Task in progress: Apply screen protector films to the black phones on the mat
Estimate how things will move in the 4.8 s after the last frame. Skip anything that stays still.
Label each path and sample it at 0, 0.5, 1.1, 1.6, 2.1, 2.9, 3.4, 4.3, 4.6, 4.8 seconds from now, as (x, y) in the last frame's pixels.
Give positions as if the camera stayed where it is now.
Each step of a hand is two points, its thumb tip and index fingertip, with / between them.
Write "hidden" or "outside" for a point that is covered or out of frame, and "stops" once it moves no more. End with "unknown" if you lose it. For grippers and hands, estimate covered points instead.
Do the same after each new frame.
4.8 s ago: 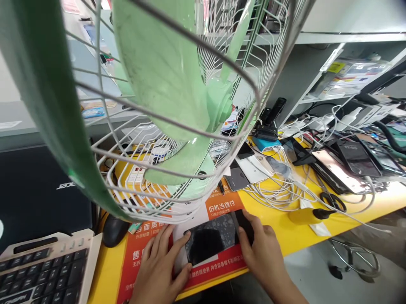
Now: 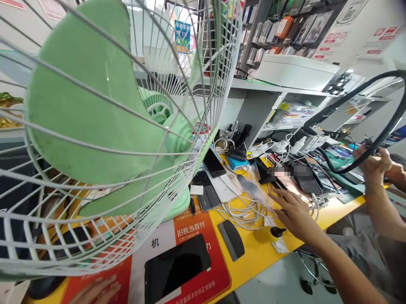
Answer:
black phone: (178, 269) (178, 269) (178, 267) (169, 272) (172, 272) (177, 269) (178, 264) (172, 272) (175, 269) (178, 266)
white cleaning wipe: (280, 245) (278, 247) (188, 263) hidden hidden (163, 274) (151, 279) (163, 251) (165, 269) (154, 257)
clear screen protector film: (263, 194) (254, 193) stops
right hand: (277, 205)/(270, 198) (278, 238)/(277, 239) (213, 264)/(202, 264) (182, 270)/(171, 263) (191, 257)/(183, 258) (171, 281)/(167, 288) (160, 283)/(154, 287) (169, 260)/(161, 260) (168, 277)/(160, 278) (159, 275)/(153, 274)

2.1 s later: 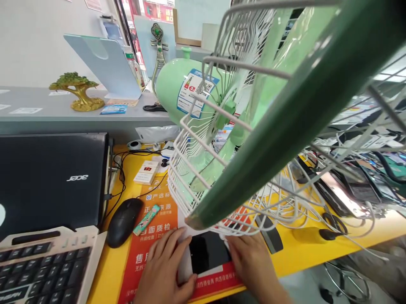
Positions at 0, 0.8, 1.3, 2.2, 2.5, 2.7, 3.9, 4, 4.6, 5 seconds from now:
white cleaning wipe: hidden (206, 251) (196, 253) (205, 231) (207, 247) (196, 235) (206, 259) (205, 260) (206, 262) (215, 258)
right hand: (233, 242)/(225, 241) (217, 259)/(212, 264) (207, 258)/(201, 260) (212, 240)/(205, 239) (212, 255)/(205, 254) (202, 251)/(198, 249) (217, 281)/(207, 273) (214, 282)/(206, 276) (213, 283)/(206, 276) (216, 282)/(207, 268)

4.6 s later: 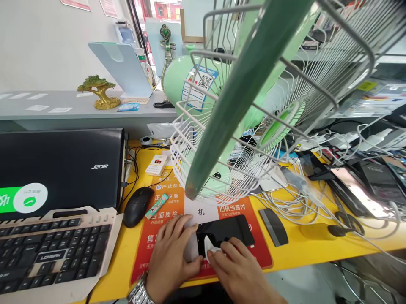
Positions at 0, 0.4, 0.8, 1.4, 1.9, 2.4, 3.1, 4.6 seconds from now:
white cleaning wipe: (210, 247) (218, 245) (208, 244) (249, 238) (242, 228) (211, 248) (208, 225) (226, 245)
right hand: (215, 265)/(210, 259) (219, 265)/(210, 252) (216, 266)/(209, 253) (263, 254)/(247, 243) (253, 241)/(240, 229) (220, 256)/(212, 245) (209, 236)/(203, 226) (241, 256)/(228, 243)

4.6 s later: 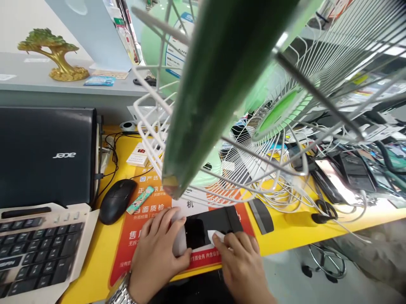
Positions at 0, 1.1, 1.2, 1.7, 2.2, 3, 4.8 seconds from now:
white cleaning wipe: (215, 236) (230, 234) (249, 225) (225, 226) (206, 224) (194, 228) (316, 228)
right hand: (230, 246)/(217, 235) (242, 248)/(231, 238) (253, 238)/(243, 226) (228, 228)/(223, 231) (211, 221)/(209, 226) (196, 239)/(195, 245) (305, 248)/(298, 241)

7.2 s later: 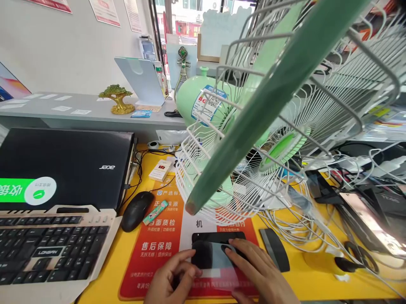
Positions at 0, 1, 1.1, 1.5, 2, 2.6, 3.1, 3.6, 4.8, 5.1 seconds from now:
clear screen protector film: (216, 258) (216, 260) (216, 259) (215, 252) stops
left hand: (195, 265)/(197, 252) (199, 264)/(202, 263) (195, 261)/(199, 258) (191, 266)/(193, 231) (191, 265)/(198, 230) (190, 265)/(200, 232) (189, 267)/(199, 231) (187, 263)/(198, 230) stops
right hand: (246, 281)/(227, 252) outside/(216, 265) outside/(218, 263) (234, 266)/(222, 241) (228, 264)/(216, 239) (229, 264)/(215, 238) (230, 263)/(216, 238) (230, 263)/(216, 238) (229, 262)/(217, 231) (228, 263)/(216, 232)

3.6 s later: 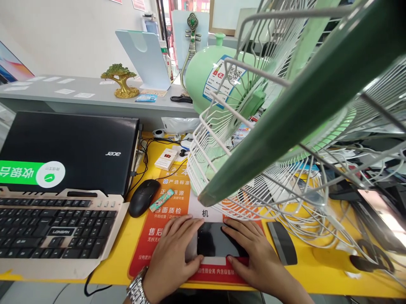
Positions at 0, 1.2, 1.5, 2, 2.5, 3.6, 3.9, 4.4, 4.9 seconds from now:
right hand: (236, 253)/(223, 228) (235, 253)/(224, 222) (234, 253)/(223, 223) (236, 253)/(224, 223) (237, 252)/(225, 222) (236, 251)/(227, 221) (235, 251)/(227, 222) (279, 245)/(280, 231) (277, 239)/(277, 225)

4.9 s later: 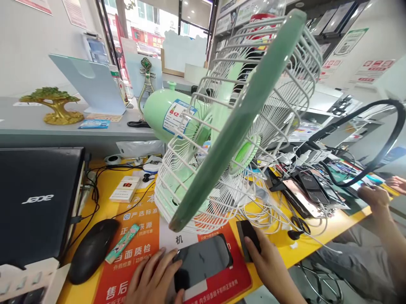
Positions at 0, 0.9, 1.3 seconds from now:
dark gray squeegee card: (248, 239) (212, 254) (221, 253)
right hand: (244, 239)/(243, 226) (212, 250)/(210, 232) (218, 244)/(216, 228)

